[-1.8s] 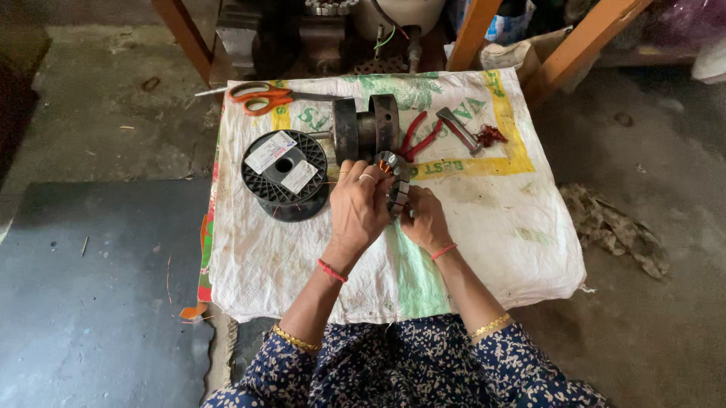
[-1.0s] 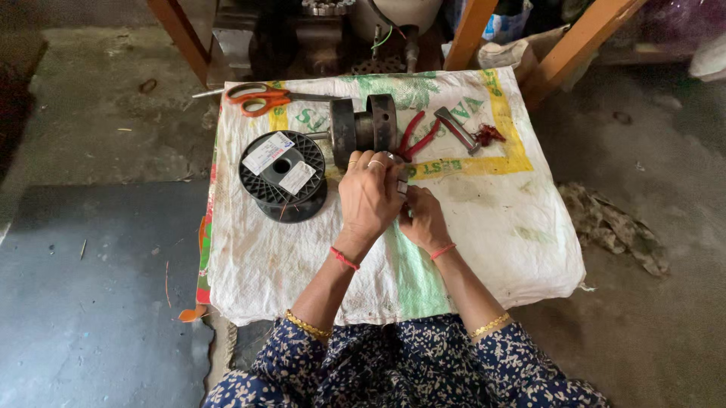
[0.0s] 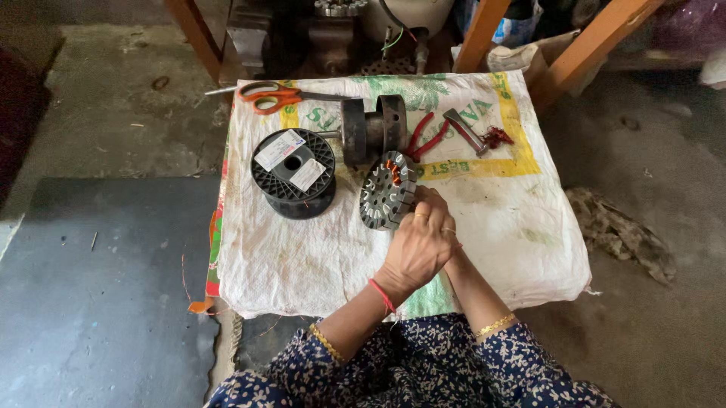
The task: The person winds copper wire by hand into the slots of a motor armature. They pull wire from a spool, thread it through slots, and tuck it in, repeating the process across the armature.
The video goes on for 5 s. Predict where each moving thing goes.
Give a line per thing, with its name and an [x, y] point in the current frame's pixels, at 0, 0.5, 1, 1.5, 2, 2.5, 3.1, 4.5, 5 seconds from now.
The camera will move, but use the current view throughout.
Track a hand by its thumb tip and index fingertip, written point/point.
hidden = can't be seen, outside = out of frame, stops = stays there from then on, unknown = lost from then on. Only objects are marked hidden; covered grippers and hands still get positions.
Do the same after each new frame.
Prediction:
left hand: [442, 233]/[437, 221] [354, 199]/[349, 205] [434, 262]/[402, 241] [429, 223]/[421, 240] [416, 218]/[433, 220] [409, 230]/[425, 228] [346, 171]/[359, 180] [413, 199]/[404, 182] [394, 210]/[397, 214]
right hand: [414, 206]/[426, 208] [409, 214]/[405, 202] [402, 212]/[403, 202] [403, 215]/[398, 198] [421, 204]/[405, 193] [403, 220]/[401, 204] [408, 214]/[400, 202] [401, 215]/[409, 203] [413, 209]/[414, 201]

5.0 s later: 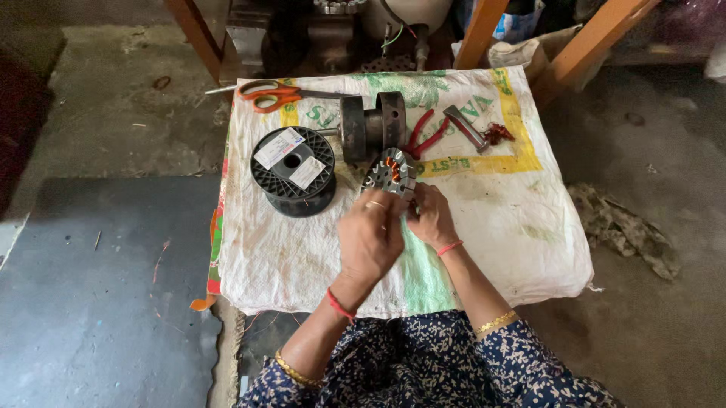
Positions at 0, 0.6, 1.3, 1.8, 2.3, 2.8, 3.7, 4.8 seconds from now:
left hand: [391, 205]/[394, 209] [306, 172]/[296, 157] [399, 186]/[395, 173] [386, 171]/[381, 167] [429, 203]/[425, 185] [352, 187]/[351, 189] [383, 196]/[384, 171] [408, 183]/[403, 176]
right hand: [412, 204]/[413, 196] [407, 207]/[403, 196] [405, 209]/[401, 202] [407, 208]/[403, 200] [399, 212]/[409, 193] [410, 207]/[406, 193] [406, 210]/[400, 197] [401, 210]/[403, 202]

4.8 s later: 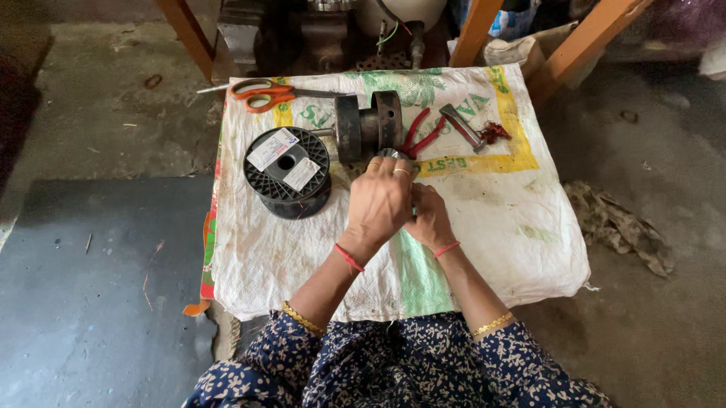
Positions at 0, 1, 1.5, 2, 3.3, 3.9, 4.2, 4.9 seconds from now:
round slotted motor armature: [388, 179] [385, 187] [382, 188] [393, 184] [434, 174] stops
black spool of copper wire: [288, 171] [288, 171] [288, 171] [288, 171] [288, 171] [292, 150] [318, 160] [325, 174]
left hand: [407, 182]/[402, 175] [355, 189]/[352, 194] [291, 196]/[288, 205] [307, 217]/[300, 228] [360, 232]/[340, 213] [309, 160]/[247, 99] [294, 161]/[252, 116] [299, 182]/[265, 160]
right hand: [399, 208]/[401, 200] [409, 205]/[403, 194] [405, 205]/[400, 195] [414, 198]/[406, 190] [448, 203]/[458, 189] [403, 237]/[411, 217] [400, 237]/[415, 210] [385, 226]/[374, 245]

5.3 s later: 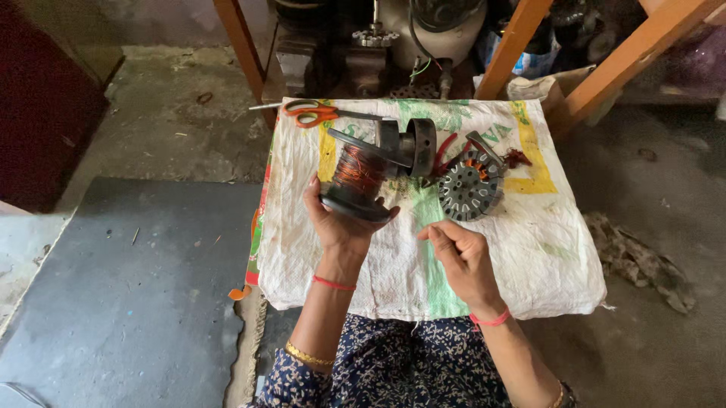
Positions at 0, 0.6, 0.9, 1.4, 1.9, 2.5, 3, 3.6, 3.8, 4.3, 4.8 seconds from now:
black spool of copper wire: [360, 176] [386, 224] [384, 219] [376, 180] [384, 224] [373, 195] [395, 201] [352, 193] [364, 192] [369, 250] [354, 220]
left hand: [311, 183]/[352, 168] [381, 249]/[388, 223] [337, 235]/[364, 228] [359, 185]/[358, 173] [385, 237]/[368, 201] [356, 196]/[358, 184] [382, 251]/[386, 226] [308, 211]/[325, 196] [353, 203]/[318, 173] [322, 282]/[359, 174] [354, 259]/[327, 165]
right hand: [434, 231]/[422, 241] [420, 198]/[412, 205] [426, 194]/[418, 200] [382, 250]/[373, 249] [437, 203]/[431, 215] [392, 243]/[388, 229] [438, 219]/[427, 227] [405, 225]/[399, 239] [377, 263]/[372, 267] [418, 196]/[410, 197] [413, 235]/[408, 238]

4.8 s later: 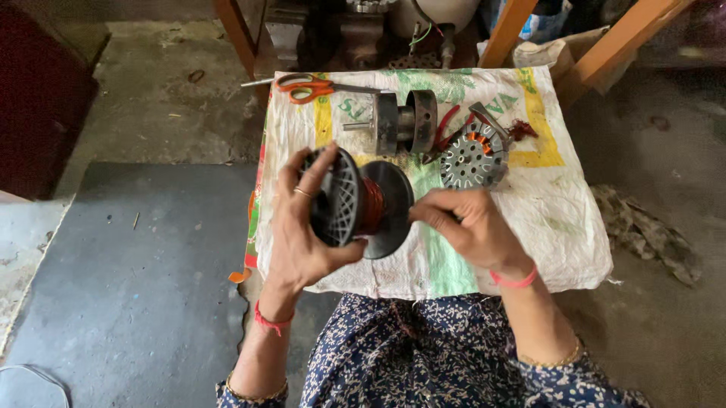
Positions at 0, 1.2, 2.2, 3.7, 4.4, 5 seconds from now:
round slotted motor armature: [473, 158] [473, 158] [503, 189] [474, 174] stops
black spool of copper wire: [358, 203] [380, 256] [239, 145] [180, 257] [120, 252] [332, 189]
left hand: [358, 242]/[330, 145] [348, 302]/[396, 200] [193, 179]/[204, 153] [112, 327]/[159, 255] [81, 337]/[110, 238] [344, 204]/[290, 159]
right hand: [420, 217]/[414, 221] [410, 218]/[401, 214] [449, 193]/[457, 184] [262, 325]/[262, 301] [268, 291]/[267, 270] [375, 246]/[385, 226]

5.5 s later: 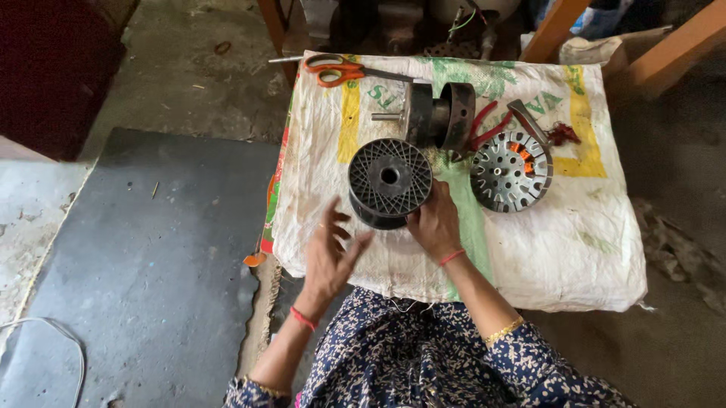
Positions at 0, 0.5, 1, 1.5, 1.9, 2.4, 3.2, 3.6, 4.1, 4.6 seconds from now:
left hand: [371, 236]/[337, 200] [271, 227]/[247, 213] [255, 224]/[253, 235] [266, 202]/[262, 203] [237, 183]/[231, 191] [271, 163]/[264, 172] [253, 324]/[258, 321] [182, 302]/[196, 302] [326, 362]/[362, 362] outside

